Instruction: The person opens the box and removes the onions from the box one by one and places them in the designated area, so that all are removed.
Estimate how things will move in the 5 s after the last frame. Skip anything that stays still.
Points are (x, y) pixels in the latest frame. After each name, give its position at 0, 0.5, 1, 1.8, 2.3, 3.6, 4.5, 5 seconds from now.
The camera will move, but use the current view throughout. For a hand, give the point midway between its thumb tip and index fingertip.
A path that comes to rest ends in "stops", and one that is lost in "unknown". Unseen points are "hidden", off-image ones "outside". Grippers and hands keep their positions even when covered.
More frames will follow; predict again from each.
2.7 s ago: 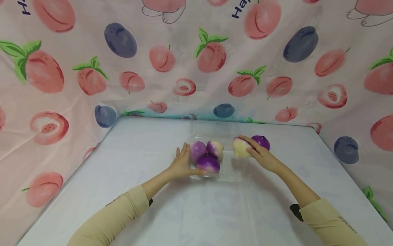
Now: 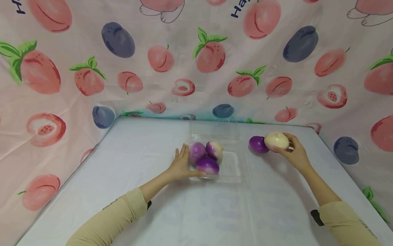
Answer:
right hand: (280, 140) (283, 140) (285, 141) (282, 144) (281, 144) (262, 137) (230, 143) (221, 145)

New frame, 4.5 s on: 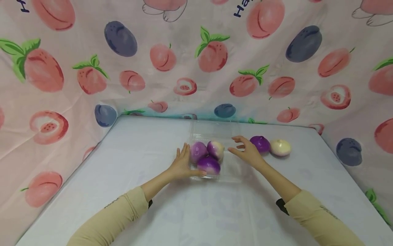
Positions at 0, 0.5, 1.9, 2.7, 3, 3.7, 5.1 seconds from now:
white and purple onion: (216, 150) (216, 150) (216, 149) (218, 149) (220, 148) (234, 143) (281, 141)
right hand: (231, 143) (222, 145) (217, 144) (218, 144) (220, 144) (236, 142) (283, 138)

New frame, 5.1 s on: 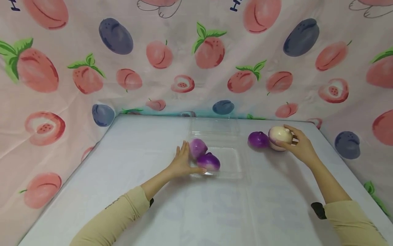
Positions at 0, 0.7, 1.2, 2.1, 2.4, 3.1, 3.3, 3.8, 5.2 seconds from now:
white and purple onion: (280, 137) (297, 137) (302, 138) (301, 145) (301, 144) (300, 144) (300, 144) stops
right hand: (282, 134) (297, 135) (303, 134) (302, 140) (300, 140) (299, 140) (299, 140) (297, 139) (256, 134)

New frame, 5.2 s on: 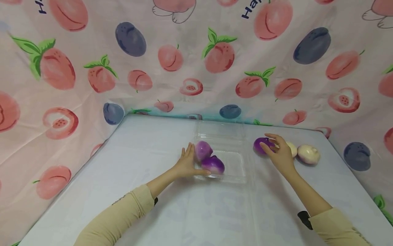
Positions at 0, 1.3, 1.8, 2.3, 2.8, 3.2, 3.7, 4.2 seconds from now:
dark purple onion with pale base: (213, 165) (213, 165) (212, 165) (213, 165) (217, 163) (222, 155) (230, 151) (238, 147)
right hand: (263, 139) (220, 154) (215, 158) (214, 159) (219, 157) (225, 151) (233, 145) (242, 144)

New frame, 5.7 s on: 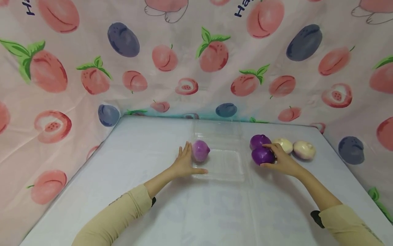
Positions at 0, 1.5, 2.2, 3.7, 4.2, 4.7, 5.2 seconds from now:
dark purple onion with pale base: (263, 156) (262, 164) stops
right hand: (263, 155) (260, 158) (246, 148) (214, 144) (207, 145) (203, 145) (201, 148)

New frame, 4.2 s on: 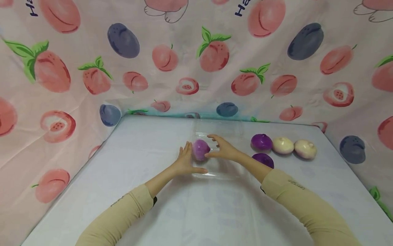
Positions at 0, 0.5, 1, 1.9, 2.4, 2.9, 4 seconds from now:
light purple onion: (201, 150) (201, 150) (201, 150) (207, 147) (220, 149) (238, 153) (285, 159)
right hand: (207, 145) (204, 145) (202, 147) (207, 146) (219, 146) (238, 152) (285, 159)

